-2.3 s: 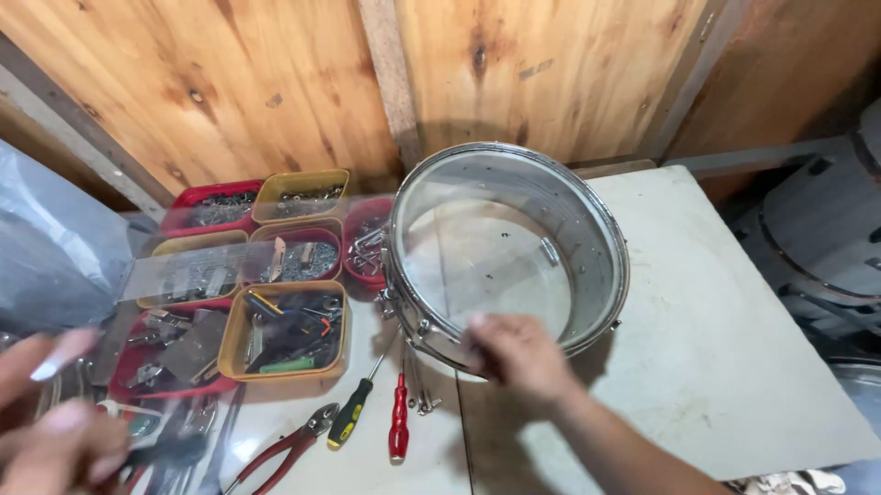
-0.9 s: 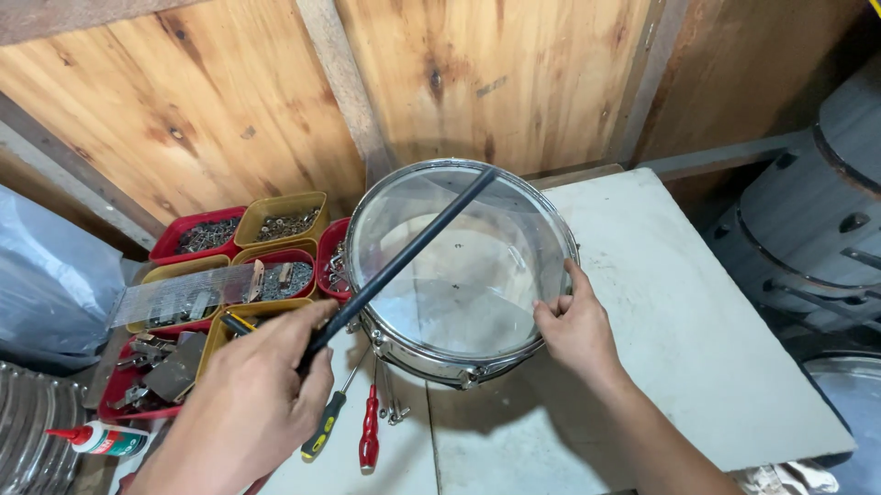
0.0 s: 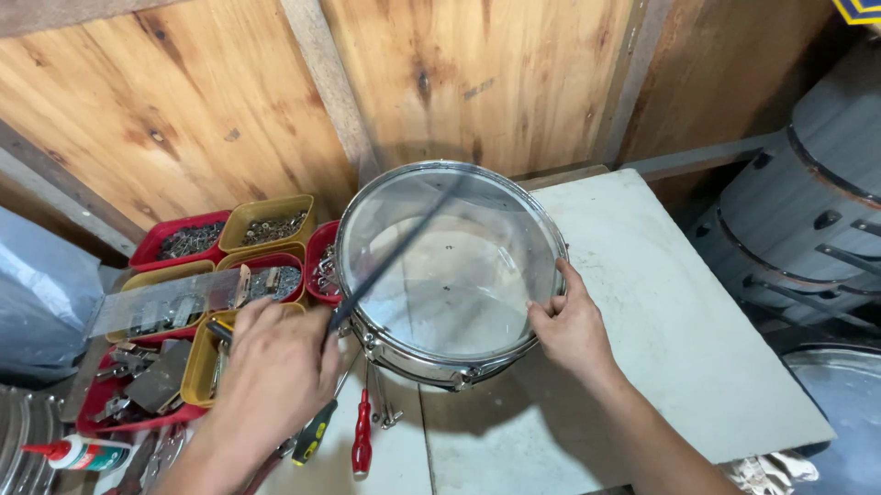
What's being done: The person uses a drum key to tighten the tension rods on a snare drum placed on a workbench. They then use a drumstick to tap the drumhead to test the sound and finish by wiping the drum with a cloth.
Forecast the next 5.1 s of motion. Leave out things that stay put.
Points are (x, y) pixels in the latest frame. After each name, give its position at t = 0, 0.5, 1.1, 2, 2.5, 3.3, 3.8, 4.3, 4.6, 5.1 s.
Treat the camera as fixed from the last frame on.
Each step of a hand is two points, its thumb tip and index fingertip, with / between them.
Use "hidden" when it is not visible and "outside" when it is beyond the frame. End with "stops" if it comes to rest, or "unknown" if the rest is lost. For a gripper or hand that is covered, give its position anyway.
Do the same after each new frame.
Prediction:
black drumstick: (392, 258) (308, 157) (385, 223) (374, 210) (349, 203) (375, 280) (372, 287) (375, 299) (374, 298) (365, 281)
left hand: (324, 343)/(314, 334) (310, 308)/(304, 290) (311, 316)/(318, 278) (280, 323)/(273, 290) (261, 323)/(263, 296) (312, 349)/(323, 315) (307, 361)/(317, 327) (306, 374)/(315, 338) (301, 374)/(314, 337) (303, 362)/(307, 319)
right hand: (535, 305)/(564, 261) (537, 308)/(565, 265) (535, 315)/(561, 269) (535, 314)/(562, 267) (536, 314)/(562, 267) (516, 326)/(535, 292) (510, 310)/(540, 300) (449, 298)/(448, 268) (454, 307)/(457, 277) (445, 314)/(449, 278)

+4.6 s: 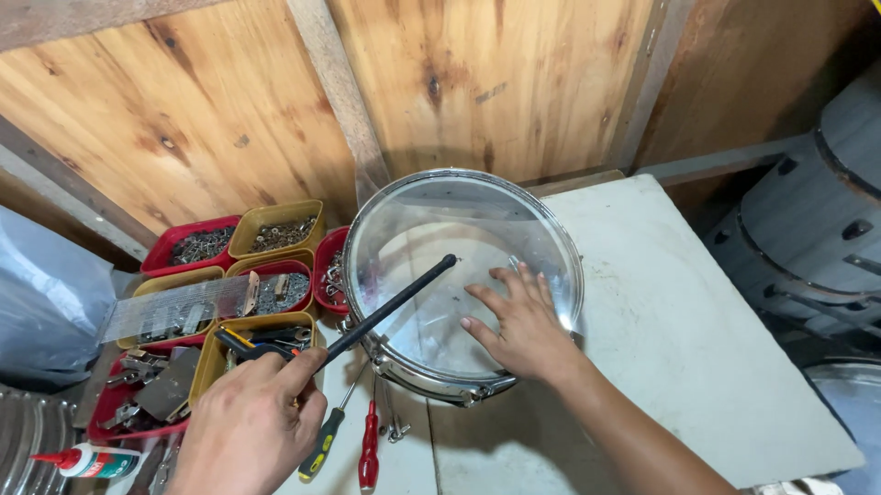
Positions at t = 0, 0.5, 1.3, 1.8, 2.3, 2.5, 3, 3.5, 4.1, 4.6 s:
black drumstick: (381, 312) (371, 297) (411, 309) (408, 250) (375, 264) (373, 266) (401, 249) (398, 287) (391, 290) (384, 291)
left hand: (306, 391)/(320, 353) (308, 380)/(311, 336) (330, 384)/(340, 344) (318, 378)/(308, 341) (291, 366)/(283, 338) (289, 366)/(278, 337) (315, 379)/(309, 342) (323, 379)/(322, 345) (321, 366)/(321, 335) (314, 366)/(314, 337)
right hand: (463, 320)/(467, 288) (453, 328)/(458, 289) (454, 327)/(459, 290) (454, 327)/(460, 290) (456, 321)/(462, 287) (472, 305)/(485, 272) (515, 281)/(511, 267) (475, 308)/(466, 293) (482, 310)/(471, 289) (587, 281)/(636, 252)

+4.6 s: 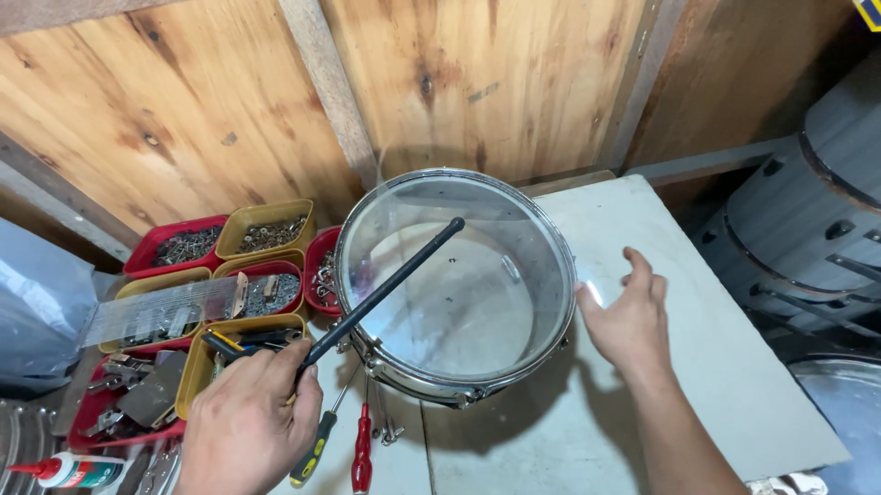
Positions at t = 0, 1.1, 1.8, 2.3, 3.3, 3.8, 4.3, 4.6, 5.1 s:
black drumstick: (377, 294) (371, 277) (375, 287) (325, 197) (330, 197) (110, 237) (266, 240) (232, 283) outside
clear plastic sheet: (461, 268) (461, 268) (453, 265) (458, 269) (459, 272) (457, 267) (464, 269) (428, 316) (152, 242)
left hand: (305, 371)/(305, 341) (289, 416)/(275, 365) (313, 402)/(299, 373) (285, 389)/(269, 355) (291, 370)/(281, 340) (265, 368)/(255, 338) (309, 376)/(304, 387) (316, 349)/(345, 350) (134, 288)/(117, 299)
right hand: (580, 283)/(628, 254) (492, 363)/(492, 351) (486, 368)/(487, 355) (487, 370)/(489, 357) (484, 372)/(486, 358) (484, 373)/(486, 360) (510, 352)/(511, 336) outside (525, 479)/(509, 424)

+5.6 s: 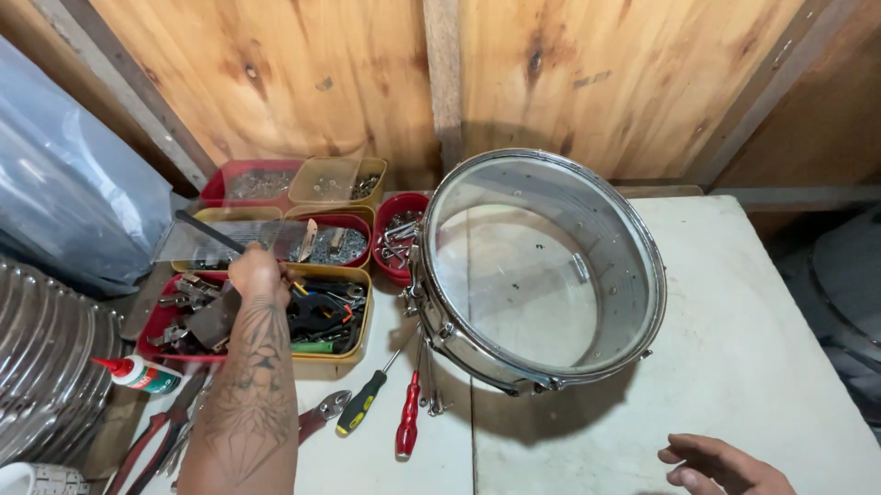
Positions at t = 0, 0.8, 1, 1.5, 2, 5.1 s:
snare drum with clear head: (538, 271) (538, 271) (538, 271) (557, 281) (612, 303) (640, 361)
black drumstick: (227, 242) (244, 238) stops
left hand: (255, 245)/(266, 252) (331, 221)/(336, 240) (410, 216)/(406, 227) (455, 237)/(439, 229) (569, 289)/(551, 260) (440, 392)/(447, 365)
right hand: (679, 474)/(670, 442) (671, 422)/(665, 403) (661, 357)/(661, 352) (658, 363)/(658, 357) (687, 422)/(676, 406) unknown

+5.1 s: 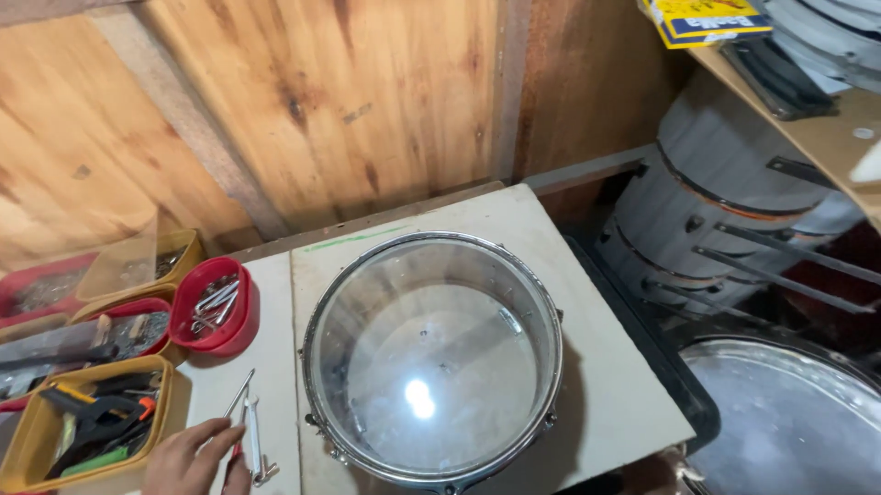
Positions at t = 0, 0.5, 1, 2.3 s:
beige cloth rag: (681, 467) outside outside outside
left hand: (243, 455)/(243, 426) outside outside outside

